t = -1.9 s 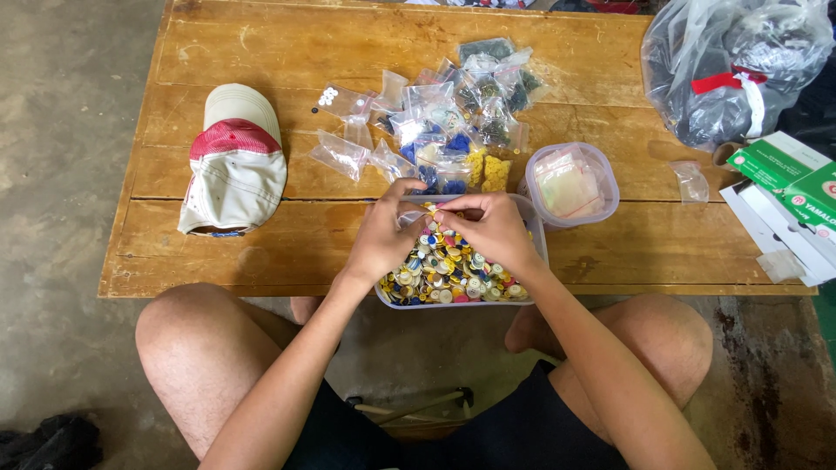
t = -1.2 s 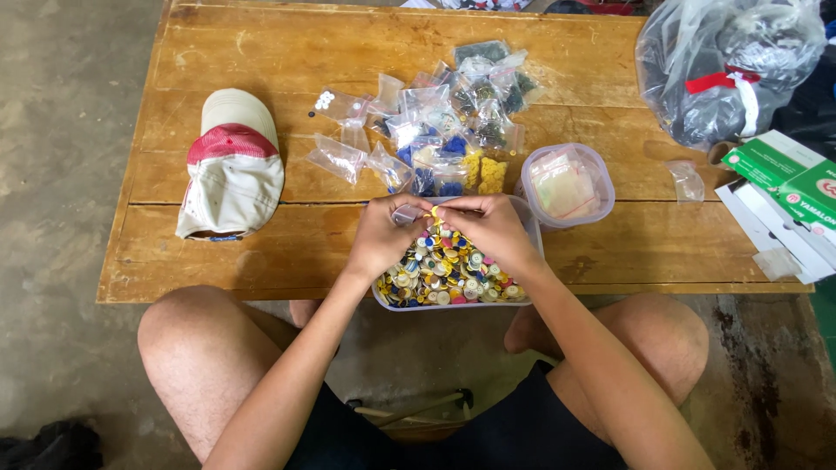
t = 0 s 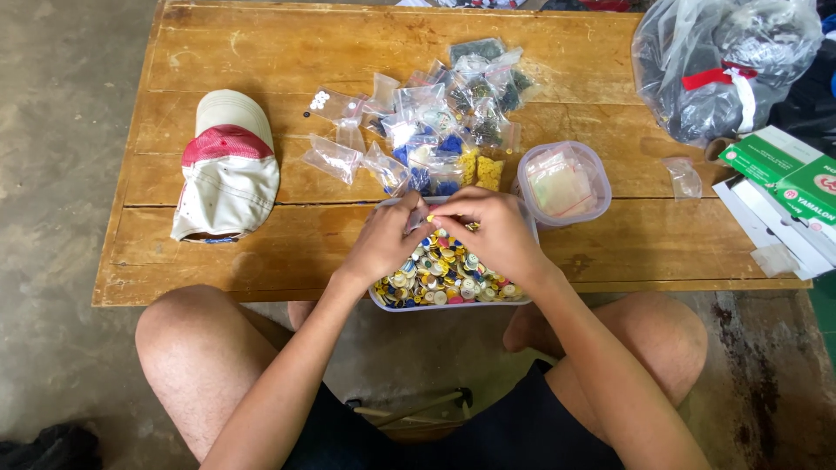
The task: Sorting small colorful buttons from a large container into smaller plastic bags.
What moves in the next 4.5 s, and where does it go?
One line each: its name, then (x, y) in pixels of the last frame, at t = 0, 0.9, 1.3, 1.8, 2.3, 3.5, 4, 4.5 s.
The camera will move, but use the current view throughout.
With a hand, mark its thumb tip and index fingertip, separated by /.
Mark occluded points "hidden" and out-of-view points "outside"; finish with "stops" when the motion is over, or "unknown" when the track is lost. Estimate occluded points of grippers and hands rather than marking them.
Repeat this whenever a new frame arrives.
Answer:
small clear plastic bag: (417, 217) (450, 226) (446, 222) (435, 213) (444, 197) (417, 217) (412, 211) (411, 206)
left hand: (433, 228)/(425, 221) (465, 242)/(448, 220) (466, 242)/(452, 214) (464, 236)/(445, 205) (443, 224)/(442, 202) (437, 220)/(426, 224) (436, 207)/(431, 223) (432, 201)/(428, 213)
right hand: (438, 218)/(427, 209) (467, 214)/(448, 208) (465, 211)/(452, 174) (448, 225)/(451, 220) (481, 201)/(482, 188) (480, 237)/(481, 212) (464, 225)/(463, 217) (461, 235)/(452, 216)

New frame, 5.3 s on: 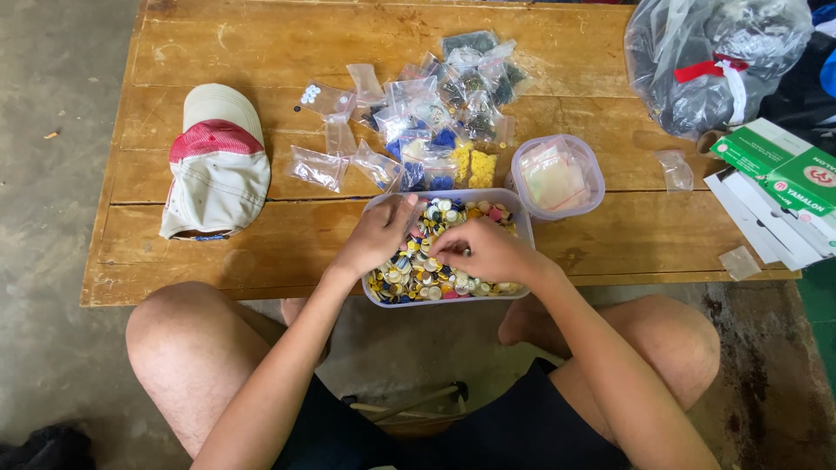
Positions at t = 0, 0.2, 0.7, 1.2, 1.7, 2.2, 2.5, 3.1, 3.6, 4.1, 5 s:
small clear plastic bag: (402, 209) (403, 212) (415, 233) (416, 233) (417, 231) (416, 223) (414, 221) (408, 214) (417, 240) (416, 240) (407, 214)
left hand: (415, 195)/(419, 223) (420, 203)/(418, 221) (426, 251)/(426, 222) (426, 250)/(428, 223) (425, 244)/(427, 224) (442, 231)/(440, 213) (443, 232)/(440, 214) (430, 226)/(425, 217) (409, 250)/(421, 230) (413, 255)/(417, 233) (430, 224)/(433, 219)
right hand: (440, 254)/(430, 256) (441, 249)/(434, 246) (444, 263)/(442, 247) (441, 248)/(439, 243) (438, 241)/(436, 235) (442, 211)/(431, 205) (436, 215)/(428, 212) (448, 211)/(439, 207) (438, 251)/(437, 247) (437, 247)/(438, 246) (439, 215)/(430, 211)

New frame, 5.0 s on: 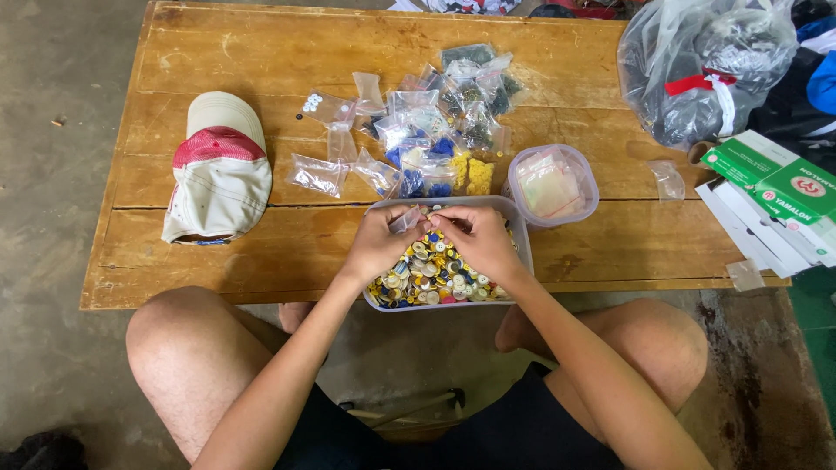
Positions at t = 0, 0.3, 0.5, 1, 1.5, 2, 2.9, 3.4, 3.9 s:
small clear plastic bag: (406, 219) (406, 218) (412, 220) (412, 222) (411, 221) (413, 225) (418, 220) (404, 214) (416, 234)
left hand: (429, 229)/(431, 224) (431, 224)/(431, 218) (433, 228)/(432, 219) (437, 229)/(434, 220) (439, 231)/(434, 221) (442, 236)/(437, 222) (443, 240)/(437, 219) (419, 220)/(423, 219) (420, 243)/(423, 230)
right hand: (438, 220)/(429, 216) (438, 220)/(431, 210) (443, 211)/(436, 202) (439, 214)/(430, 203) (439, 213)/(425, 201) (437, 216)/(421, 207) (450, 217)/(435, 203) (454, 248)/(448, 239) (453, 245)/(449, 233)

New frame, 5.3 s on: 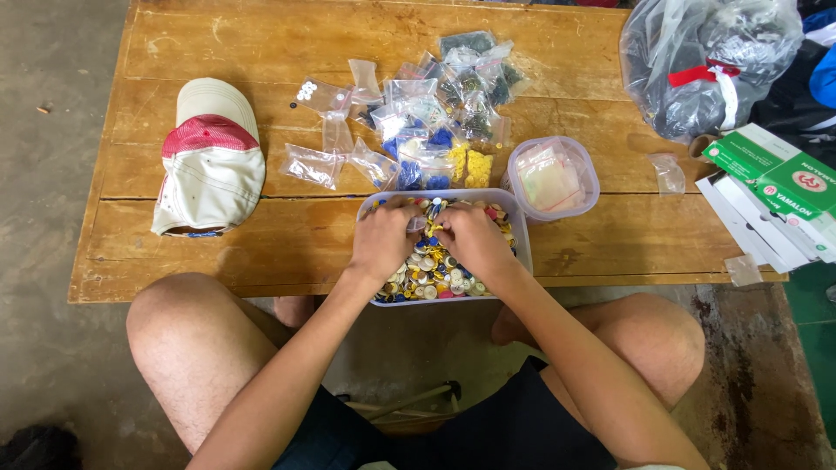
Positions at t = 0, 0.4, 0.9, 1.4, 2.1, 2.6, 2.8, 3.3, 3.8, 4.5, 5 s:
small clear plastic bag: (417, 223) (410, 219) (411, 222) (415, 214) (421, 223) (421, 221) (419, 221) (419, 228) (403, 214) (394, 205) (390, 200)
left hand: (415, 232)/(421, 220) (411, 227)/(415, 216) (412, 231)/(416, 222) (418, 225)/(418, 211) (419, 230)/(425, 223) (421, 231)/(423, 223) (421, 231)/(421, 219) (417, 235)/(419, 229) (421, 222)/(423, 207) (425, 213)/(425, 200) (422, 206)/(418, 195)
right hand: (440, 233)/(436, 227) (435, 233)/(432, 226) (429, 229)/(427, 220) (434, 222)/(430, 222) (437, 225)/(432, 223) (444, 228)/(443, 223) (445, 226)/(441, 223) (432, 232)/(432, 222) (431, 219)/(422, 210) (431, 214)/(422, 196) (434, 208)/(421, 192)

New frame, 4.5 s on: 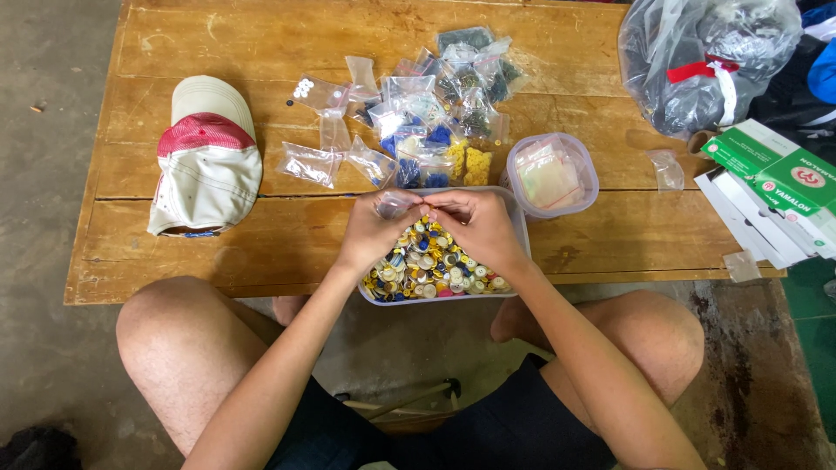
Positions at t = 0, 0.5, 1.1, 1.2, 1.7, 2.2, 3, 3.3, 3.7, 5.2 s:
left hand: (425, 213)/(424, 199) (422, 205)/(418, 195) (427, 198)/(422, 190) (432, 203)/(426, 192) (427, 196)/(424, 189) (417, 196)/(417, 194) (420, 195)/(424, 186) (421, 195)/(422, 184) (424, 205)/(418, 200) (395, 225)/(398, 190)
right hand: (431, 214)/(422, 196) (434, 208)/(421, 192) (433, 202)/(425, 187) (431, 204)/(423, 189) (432, 201)/(425, 187) (430, 202)/(414, 192) (430, 200)/(423, 195) (431, 201)/(420, 198) (442, 197)/(438, 186) (446, 196)/(449, 194)

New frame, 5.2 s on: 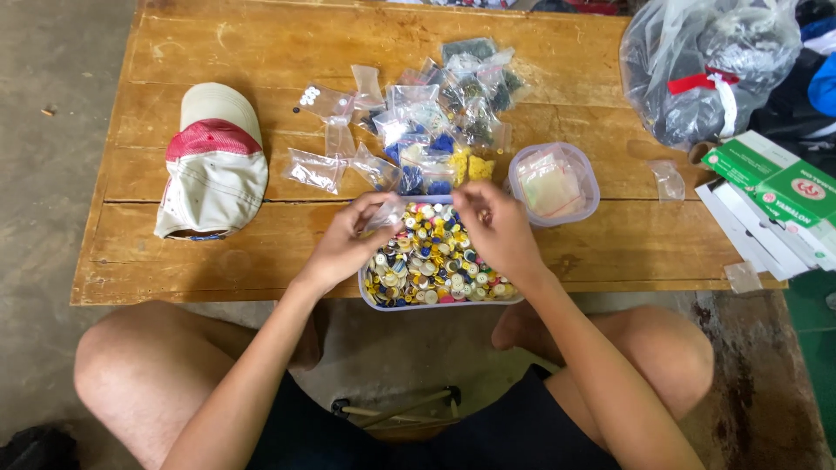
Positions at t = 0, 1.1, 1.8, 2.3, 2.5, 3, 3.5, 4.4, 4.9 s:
small clear plastic bag: (384, 215) (422, 226) (420, 221) (425, 219) (413, 216) (430, 214) (427, 212) (422, 214) hidden
left hand: (398, 231)/(401, 196) (436, 240)/(434, 218) (438, 233)/(425, 218) (442, 227)/(433, 213) (428, 222)/(421, 208) (447, 228)/(438, 211) (441, 224)/(431, 210) (443, 217)/(429, 214) (416, 235)/(413, 220)
right hand: (449, 203)/(451, 201) (441, 256)/(450, 242) (448, 251)/(447, 236) (449, 253)/(448, 237) (450, 248)/(445, 230) (450, 246)/(455, 232) (459, 241)/(455, 228) (457, 247)/(464, 230) (442, 261)/(456, 238)

